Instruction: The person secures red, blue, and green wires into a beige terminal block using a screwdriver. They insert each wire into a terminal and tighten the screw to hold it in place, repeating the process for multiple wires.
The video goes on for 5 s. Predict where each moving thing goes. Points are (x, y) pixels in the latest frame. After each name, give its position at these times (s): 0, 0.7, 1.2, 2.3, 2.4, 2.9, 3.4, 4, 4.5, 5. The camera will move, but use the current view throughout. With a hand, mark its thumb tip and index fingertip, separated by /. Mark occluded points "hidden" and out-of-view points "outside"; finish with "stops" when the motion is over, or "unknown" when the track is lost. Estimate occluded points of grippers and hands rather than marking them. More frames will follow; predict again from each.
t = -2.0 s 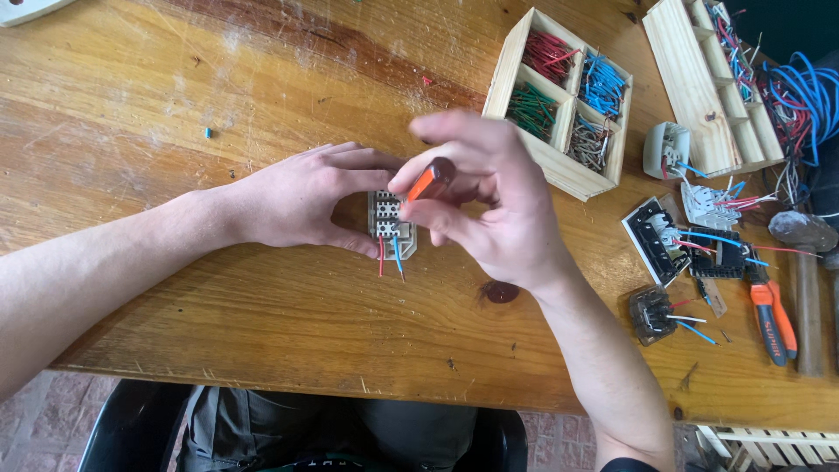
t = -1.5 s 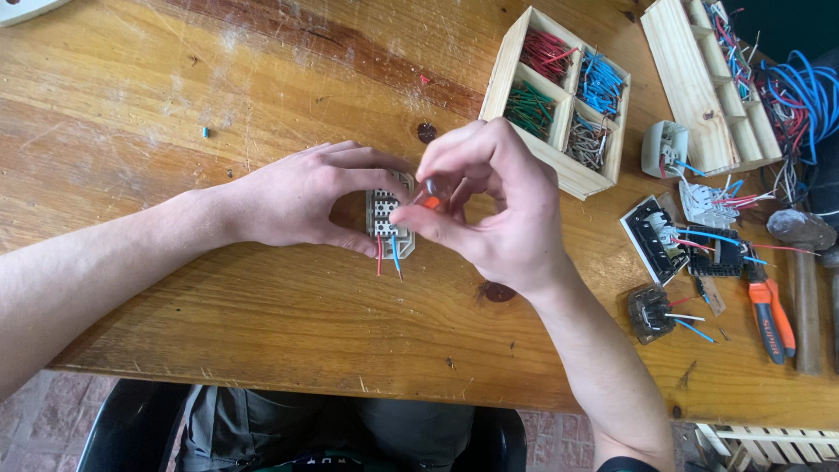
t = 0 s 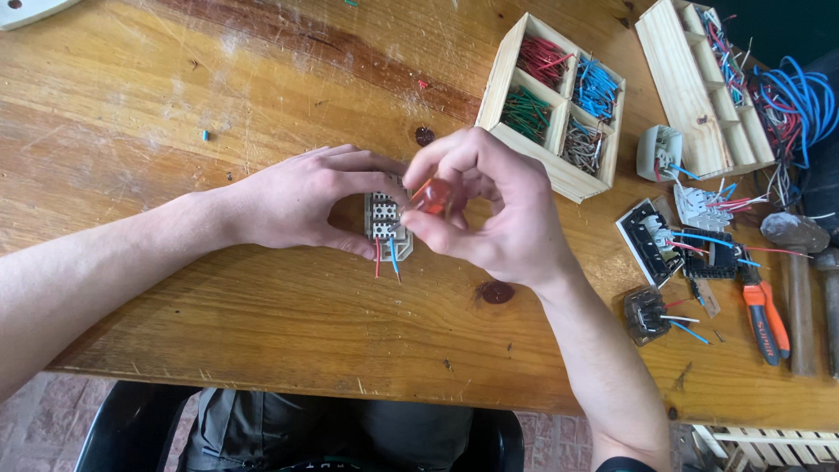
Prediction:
beige terminal block with red and blue leads: (388, 219) (385, 219) (384, 213) (415, 201) (409, 202) (393, 181) stops
orange-handled screwdriver: (425, 202) (479, 141) (469, 190) (461, 183) stops
left hand: (374, 260)/(403, 207) (374, 260)/(402, 209) (373, 255)/(402, 198) (394, 222)/(413, 147) (398, 205)/(420, 176) (377, 182)/(397, 169) (380, 181)/(400, 168) (372, 185)/(394, 171) stops
right hand: (405, 217)/(438, 197) (478, 156)/(513, 164) (462, 195)/(482, 203) (436, 212)/(428, 208) (432, 213)/(420, 209) (506, 174)/(500, 167) (610, 133)/(608, 122) (585, 107)/(575, 91) (589, 105)/(582, 98) (628, 84)/(619, 73)

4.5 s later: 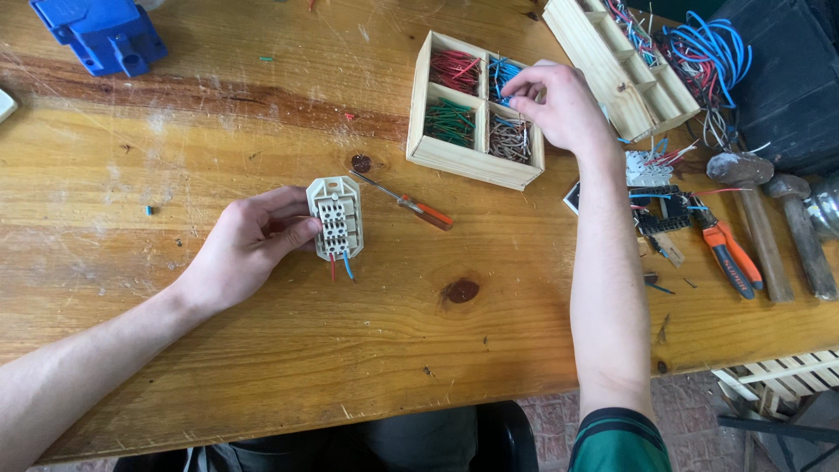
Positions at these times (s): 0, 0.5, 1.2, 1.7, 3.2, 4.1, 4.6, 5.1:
right hand: (510, 103)/(502, 98) (536, 77)/(526, 69) (520, 102)/(515, 91) (527, 98)/(514, 88) (531, 90)/(517, 82) (482, 83)/(477, 65) (475, 83)/(480, 83) (495, 70)/(494, 62)

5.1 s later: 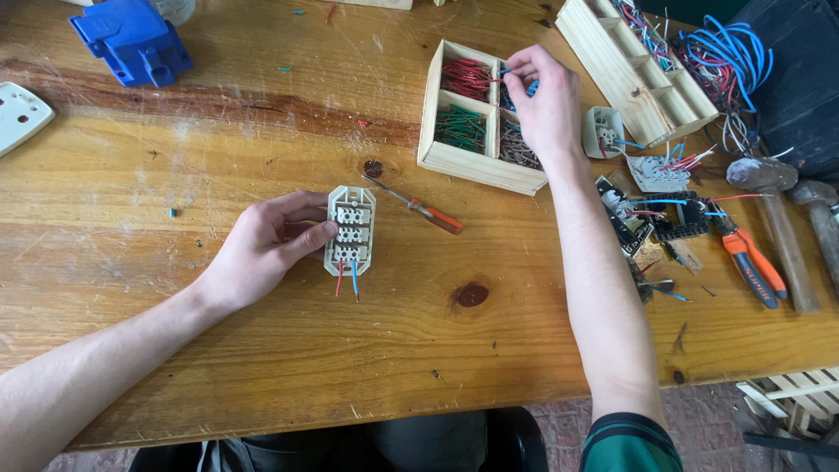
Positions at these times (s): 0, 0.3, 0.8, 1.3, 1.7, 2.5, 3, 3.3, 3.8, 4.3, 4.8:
beige terminal block with red and blue leads: (350, 231) (351, 234) (348, 250) (345, 249) (348, 256) stops
short red wire: (498, 79) (500, 75) (499, 79) (504, 76) (503, 72) (507, 87) (423, 111) (351, 181) (321, 191) stops
left hand: (333, 229)/(348, 207) (337, 233)/(351, 216) (339, 244)/(347, 222) (329, 239)/(342, 212) (331, 241)/(345, 218) (331, 244)/(346, 222) (332, 242)/(346, 223) (334, 247)/(343, 220) (327, 213)/(326, 194) (310, 212)/(316, 200) (310, 203)/(315, 197)
right hand: (507, 76)/(506, 69) (516, 69)/(507, 55) (515, 66)/(508, 66) (522, 62)/(511, 54) (521, 70)/(507, 70) (516, 70)/(511, 60) (440, 90)/(433, 73) (356, 163)/(346, 143) (323, 184)/(315, 165) (326, 189)/(311, 169) (328, 194)/(325, 187)

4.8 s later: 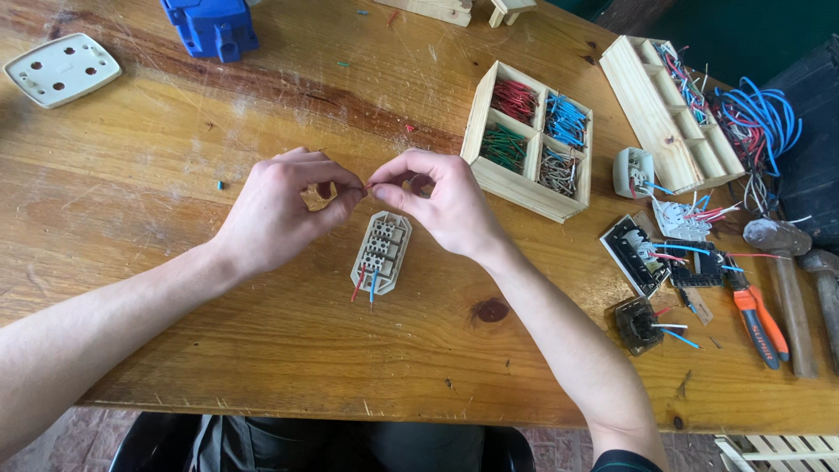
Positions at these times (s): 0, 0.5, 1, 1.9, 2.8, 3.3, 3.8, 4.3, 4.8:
left hand: (355, 195)/(359, 190) (354, 193)/(352, 206) (367, 201)/(360, 187) (351, 181)/(353, 220) (348, 184)/(349, 220) (352, 187)/(350, 225) (356, 188)/(362, 183) (355, 179)/(372, 193) (352, 175)/(359, 172)
right hand: (372, 189)/(370, 181) (376, 184)/(376, 191) (377, 188)/(382, 192) (380, 177)/(373, 161) (386, 184)/(376, 183) (388, 183)/(384, 181) (389, 174)/(378, 159) (381, 196)/(377, 183) (388, 189)/(383, 184)

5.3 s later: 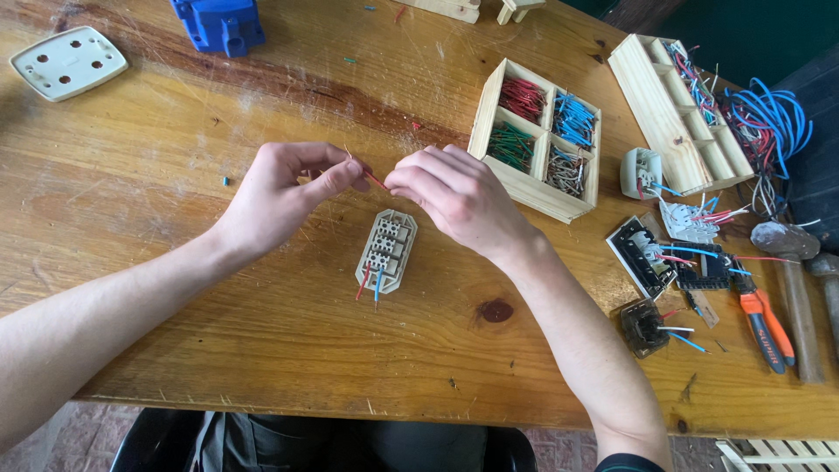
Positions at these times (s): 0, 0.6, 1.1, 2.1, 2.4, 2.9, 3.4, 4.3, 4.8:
short red wire: (372, 177) (370, 193) (358, 188) (358, 187) (357, 186) (363, 190) (356, 178) (378, 215) (380, 242)
left hand: (360, 165)/(369, 176) (368, 179)/(376, 195) (374, 206)/(369, 191) (374, 201)/(368, 190) (372, 203)/(367, 190) (373, 202)/(368, 192) (373, 194)/(373, 189) (380, 228)/(384, 216) (378, 248)/(384, 238)
right hand: (392, 188)/(387, 186) (384, 203)/(381, 203) (390, 187)/(386, 179) (383, 198)/(381, 192) (384, 193)/(384, 196) (380, 195)/(390, 196) (385, 190)/(377, 191) (408, 235)/(408, 220) (387, 261)/(385, 237)

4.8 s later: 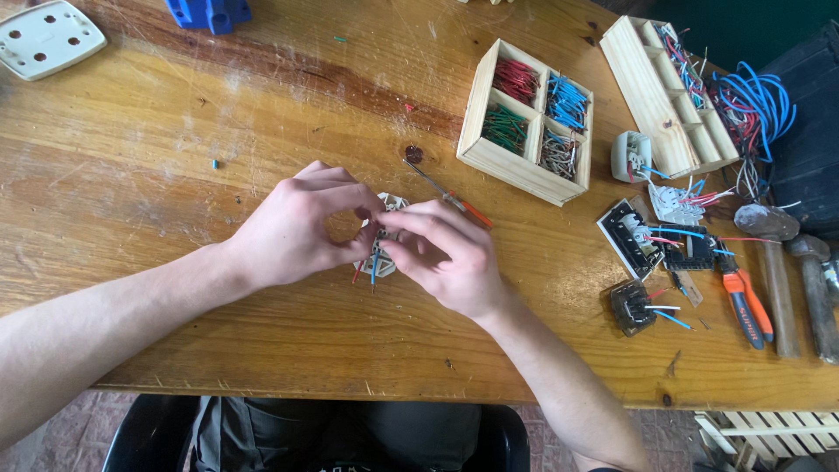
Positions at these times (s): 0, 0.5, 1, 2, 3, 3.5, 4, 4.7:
orange-handled screwdriver: (450, 197) (450, 197) (450, 197) (450, 197) (391, 202) (384, 206) (359, 198) (338, 217)
short red wire: (374, 226) (414, 211) (451, 199) (428, 216) hidden hidden hidden hidden
left hand: (371, 231)/(378, 221) (345, 228)/(410, 195) (363, 234)/(382, 202) (366, 224)/(373, 201) (368, 243)/(386, 220) (372, 244)/(388, 215) (369, 236)/(383, 211) (364, 248)/(380, 215)
right hand: (382, 243)/(379, 219) (413, 214)/(409, 208) (447, 206)/(449, 196) (461, 215)/(466, 203) (381, 204)/(390, 197) (377, 211)/(386, 207) (380, 204)/(360, 170) (340, 247)/(330, 194)

